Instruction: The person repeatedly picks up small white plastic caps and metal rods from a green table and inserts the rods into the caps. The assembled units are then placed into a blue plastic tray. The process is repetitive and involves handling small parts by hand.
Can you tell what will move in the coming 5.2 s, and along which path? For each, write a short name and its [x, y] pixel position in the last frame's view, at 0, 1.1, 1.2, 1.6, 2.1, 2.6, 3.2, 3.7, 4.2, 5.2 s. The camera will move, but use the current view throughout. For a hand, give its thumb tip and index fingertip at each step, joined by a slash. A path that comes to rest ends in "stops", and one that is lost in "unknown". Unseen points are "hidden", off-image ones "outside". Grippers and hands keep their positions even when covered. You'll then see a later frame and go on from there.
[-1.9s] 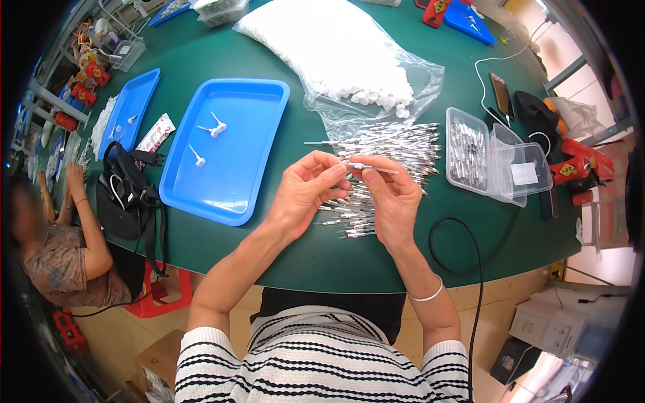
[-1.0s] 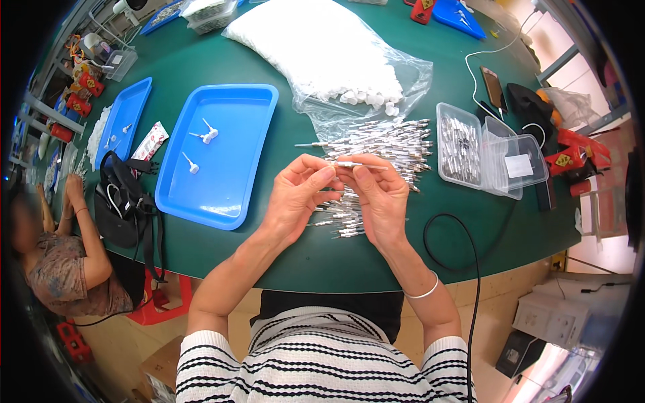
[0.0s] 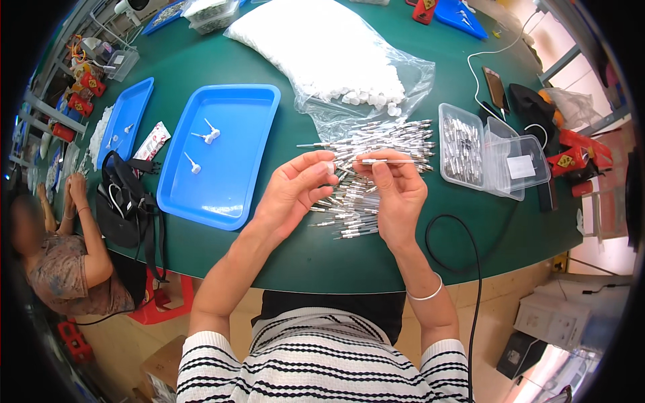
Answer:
small white plastic cap: [331, 167] [344, 175] stops
left hand: [322, 165]/[330, 157] [341, 179]/[354, 162] [344, 180]/[357, 163] [344, 179]/[354, 162] [341, 178]/[346, 167] [339, 175]/[342, 164] stops

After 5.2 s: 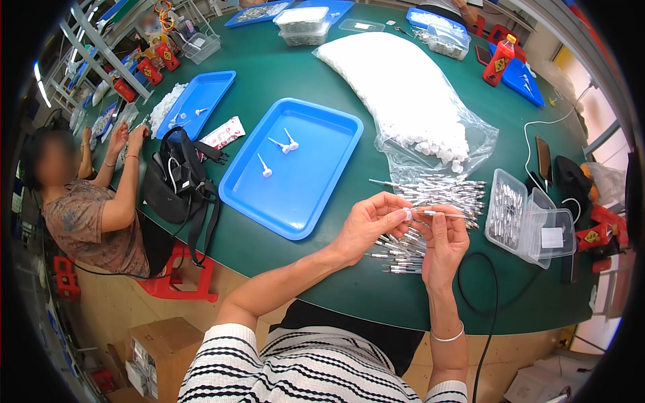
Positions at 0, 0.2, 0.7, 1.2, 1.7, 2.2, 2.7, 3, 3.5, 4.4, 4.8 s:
thin metal rod with white sleeve: hidden [443, 215] [443, 214] [442, 213] [441, 212] [436, 214] [433, 217] [433, 216] [433, 217] [427, 219] [427, 219]

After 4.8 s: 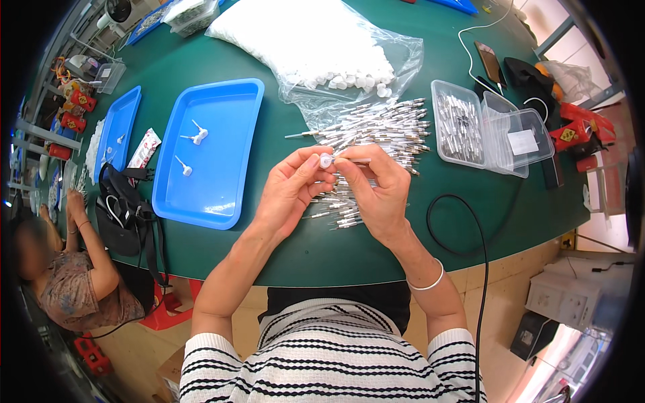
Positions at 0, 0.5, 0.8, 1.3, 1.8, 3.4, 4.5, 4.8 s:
thin metal rod with white sleeve: [353, 160] [352, 162] [349, 160] [348, 156] [343, 156] [334, 167] hidden hidden
left hand: [314, 157]/[329, 150] [315, 156]/[329, 151] [315, 156]/[330, 152] [317, 158]/[332, 154] [316, 158]/[330, 153] [324, 174]/[323, 159] [326, 172]/[325, 151] [321, 167]/[322, 154]

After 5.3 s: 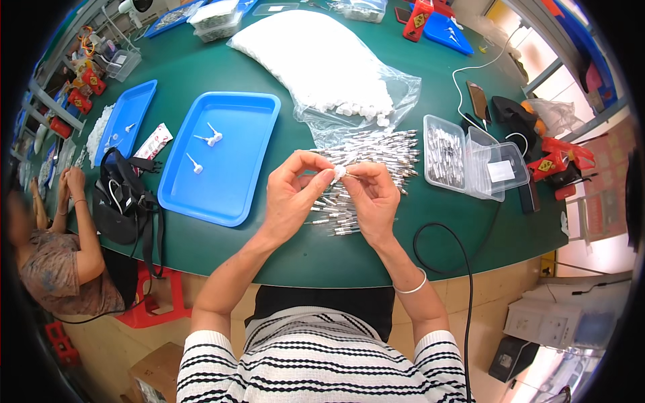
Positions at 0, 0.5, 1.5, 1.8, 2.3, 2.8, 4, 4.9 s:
left hand: [330, 173]/[328, 167] [323, 168]/[325, 183] [329, 177]/[328, 187] [327, 175]/[328, 184] [332, 184]/[330, 178] [329, 182]/[328, 178] [330, 178]/[337, 182] [211, 174]/[208, 168]
right hand: [346, 180]/[350, 172] [344, 183]/[348, 173] [345, 187]/[351, 176] [351, 185]/[356, 174] [349, 185]/[353, 172] [348, 186]/[353, 174] [352, 187]/[354, 179] [483, 286]/[478, 285]

